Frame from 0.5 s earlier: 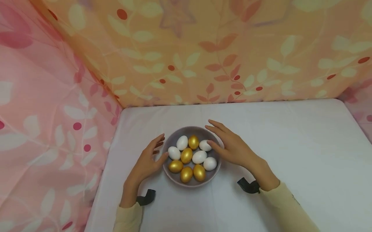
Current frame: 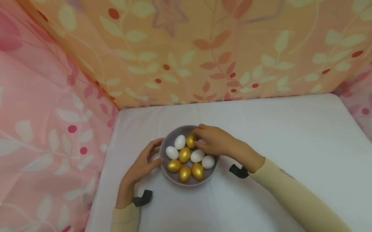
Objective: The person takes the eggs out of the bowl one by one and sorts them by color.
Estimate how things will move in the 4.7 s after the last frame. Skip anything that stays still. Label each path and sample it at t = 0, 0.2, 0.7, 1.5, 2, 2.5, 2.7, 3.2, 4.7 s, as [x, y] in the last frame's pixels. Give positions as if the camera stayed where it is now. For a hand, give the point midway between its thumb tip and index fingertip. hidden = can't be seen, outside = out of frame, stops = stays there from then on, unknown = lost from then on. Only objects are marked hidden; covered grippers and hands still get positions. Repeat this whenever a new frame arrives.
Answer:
golden egg: [191, 141] [190, 141] [187, 141] [187, 140] [189, 136] [201, 131] [210, 130] [222, 129] [226, 132]
right hand: [192, 141] [190, 143] [186, 144] [187, 143] [187, 138] [199, 133] [208, 131] [221, 129] [224, 133]

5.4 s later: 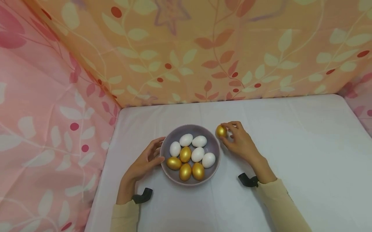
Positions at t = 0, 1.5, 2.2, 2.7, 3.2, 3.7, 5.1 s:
golden egg: [185, 154] [185, 154] [183, 156] [184, 158] [185, 152] [192, 144] [228, 128]
right hand: [222, 133] [189, 143] [183, 159] [184, 160] [182, 156] [189, 147] [227, 128]

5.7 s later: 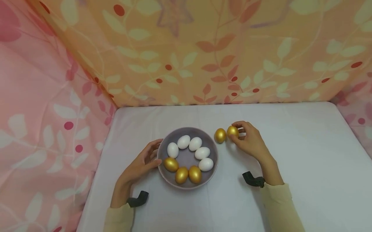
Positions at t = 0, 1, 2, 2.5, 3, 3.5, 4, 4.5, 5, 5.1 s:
right hand: [231, 132] [230, 133] [228, 129] [217, 129] [196, 138] [179, 147] [170, 156] [168, 165] [168, 169] [168, 169]

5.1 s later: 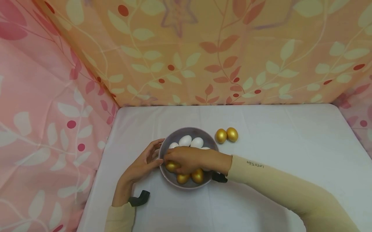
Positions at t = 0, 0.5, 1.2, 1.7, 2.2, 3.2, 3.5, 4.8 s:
golden egg: [172, 166] [173, 168] [185, 157] [195, 147] [211, 136] [241, 129] [242, 130] [243, 132]
right hand: [170, 169] [171, 171] [181, 160] [193, 149] [211, 138] [241, 128] [242, 129] [242, 131]

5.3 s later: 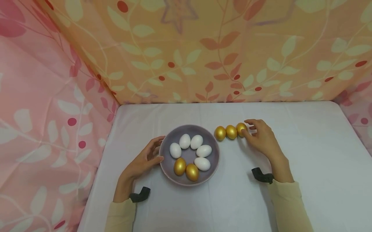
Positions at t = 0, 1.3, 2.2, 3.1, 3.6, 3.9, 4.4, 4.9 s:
golden egg: [180, 166] [180, 166] [179, 168] [177, 170] [176, 167] [181, 156] [195, 142] [213, 135]
right hand: [244, 127] [193, 150] [178, 171] [178, 171] [173, 171] [178, 161] [192, 144] [211, 136]

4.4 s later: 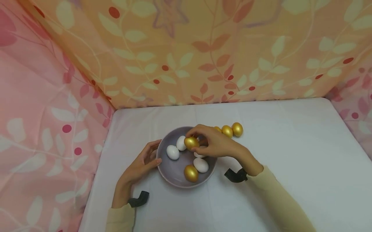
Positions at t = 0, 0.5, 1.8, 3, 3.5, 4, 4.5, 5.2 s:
golden egg: [191, 143] [209, 135] [244, 123] [249, 127] stops
right hand: [189, 145] [207, 137] [243, 122] [248, 126] [247, 127] [247, 124] [224, 126] [191, 155]

